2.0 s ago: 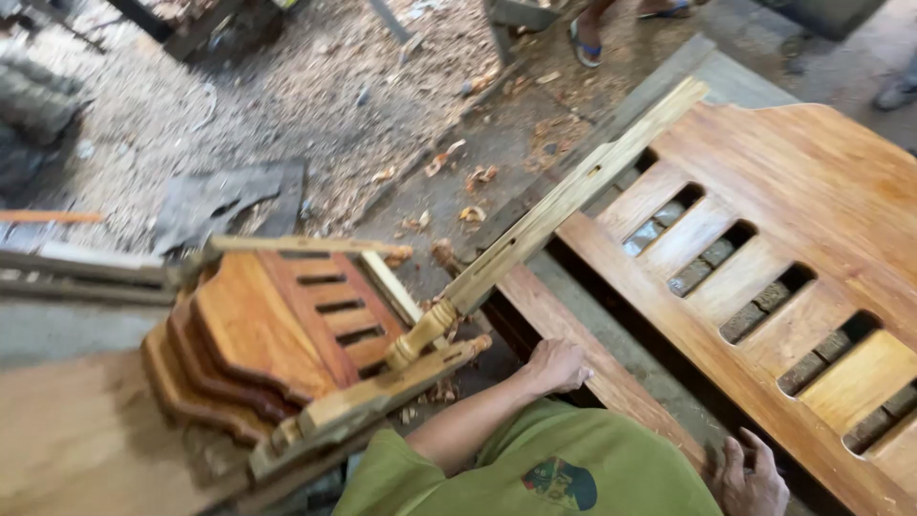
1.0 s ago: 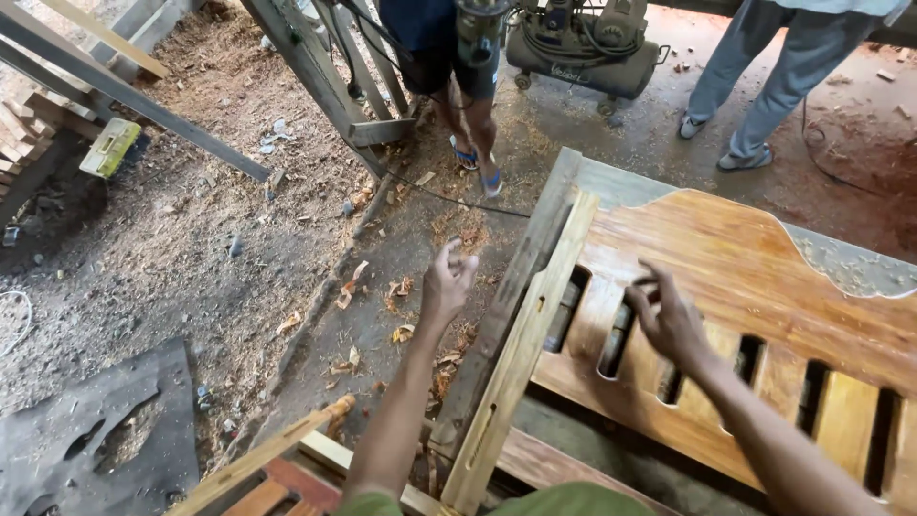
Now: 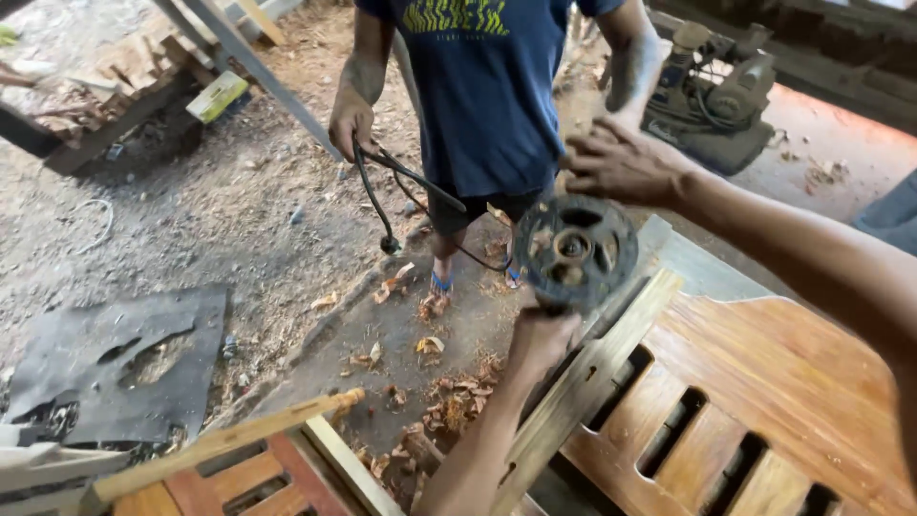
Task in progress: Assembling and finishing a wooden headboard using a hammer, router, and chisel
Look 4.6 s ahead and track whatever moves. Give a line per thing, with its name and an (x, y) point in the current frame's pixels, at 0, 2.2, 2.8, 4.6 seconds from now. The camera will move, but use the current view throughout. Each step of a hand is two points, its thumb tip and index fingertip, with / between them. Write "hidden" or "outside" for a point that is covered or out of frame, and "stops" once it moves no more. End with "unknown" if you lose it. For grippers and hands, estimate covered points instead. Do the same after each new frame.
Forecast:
green and metal electric router: (575, 258) outside outside outside
left hand: (574, 322)/(578, 325) outside outside outside
right hand: (593, 196)/(565, 188) outside outside outside

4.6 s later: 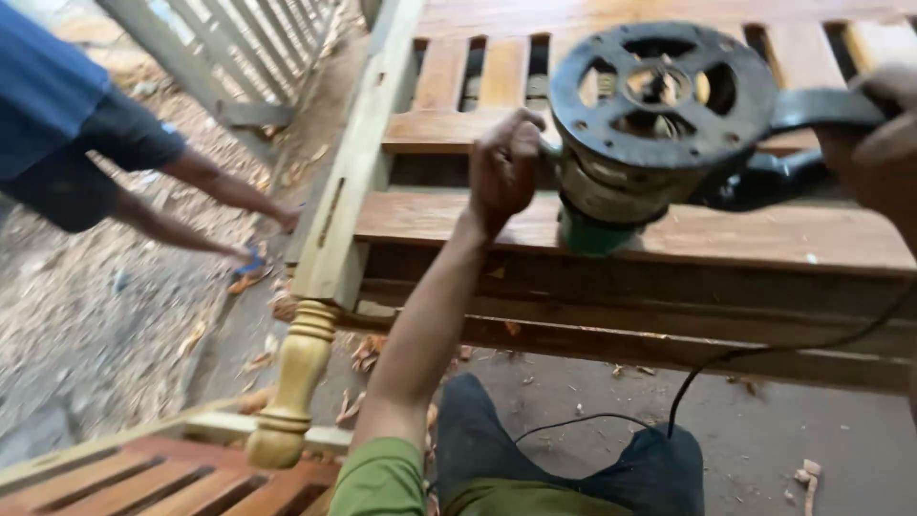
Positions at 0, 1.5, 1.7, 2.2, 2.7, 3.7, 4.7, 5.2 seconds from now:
green and metal electric router: (645, 136) (655, 134) (671, 135) (657, 145) (643, 126) (636, 158) (649, 154) (634, 118)
left hand: (529, 123)/(542, 140) (679, 227)/(597, 157) (675, 233)/(622, 152) (680, 240)/(597, 168) (599, 208)/(574, 133) (644, 259)/(627, 179) (679, 276)/(580, 178) (532, 212)/(555, 230)
right hand: (820, 105)/(840, 130) (837, 78)/(889, 139) (845, 86)/(898, 132) (842, 106)/(896, 151) (832, 103)/(891, 118) (814, 95)/(855, 118) (764, 82)/(805, 74) (812, 103)/(851, 88)

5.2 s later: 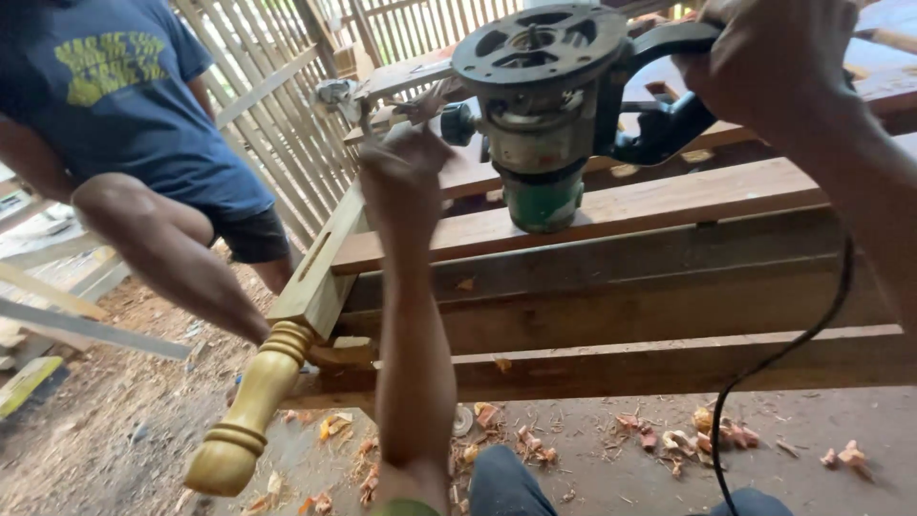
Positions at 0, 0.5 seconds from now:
left hand: (428, 139)/(452, 152) (433, 14)/(423, 31)
right hand: (672, 51)/(702, 36) (683, 50)/(724, 44)

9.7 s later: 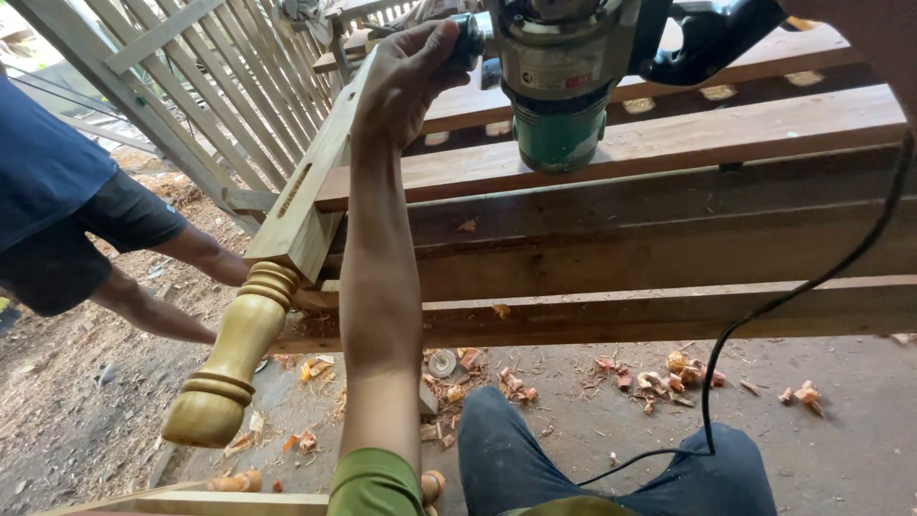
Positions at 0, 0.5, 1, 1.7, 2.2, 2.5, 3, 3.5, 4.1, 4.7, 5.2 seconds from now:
green and metal electric router: (562, 69) (564, 84) (566, 41) (639, 63) outside outside outside outside outside outside outside
left hand: (447, 34)/(469, 37) (442, 22)/(467, 31) (477, 25)/(475, 70) (508, 113)/(482, 124) outside unknown

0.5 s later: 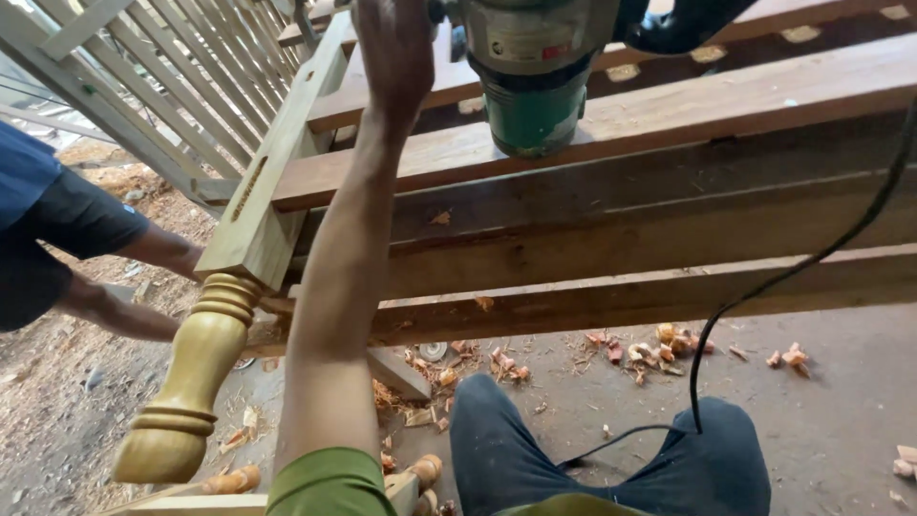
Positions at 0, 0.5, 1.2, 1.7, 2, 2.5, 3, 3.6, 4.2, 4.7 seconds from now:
green and metal electric router: (537, 57) (537, 9) (614, 35) hidden hidden outside outside outside outside outside
left hand: outside/(425, 1) outside/(437, 47) (475, 95)/(447, 109) outside unknown

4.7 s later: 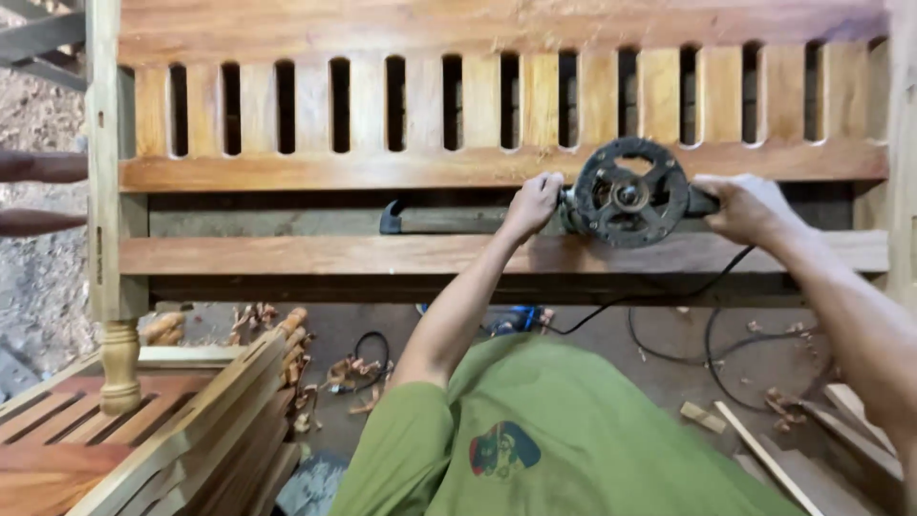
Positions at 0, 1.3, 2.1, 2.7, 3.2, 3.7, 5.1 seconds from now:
green and metal electric router: (628, 195) (469, 222) (462, 226) (579, 341) (728, 463) (770, 506) outside
claw hammer with dark handle: (434, 222) (434, 222) (392, 214) (441, 213) (514, 204) (616, 190) (841, 215)
left hand: (560, 170)/(556, 194) (431, 163)/(424, 186) (391, 216)/(377, 221) (380, 209)/(362, 207) unknown
right hand: (718, 215)/(695, 191) (535, 252)/(524, 240) (524, 239)/(528, 240) (629, 437)/(629, 423) outside outside outside

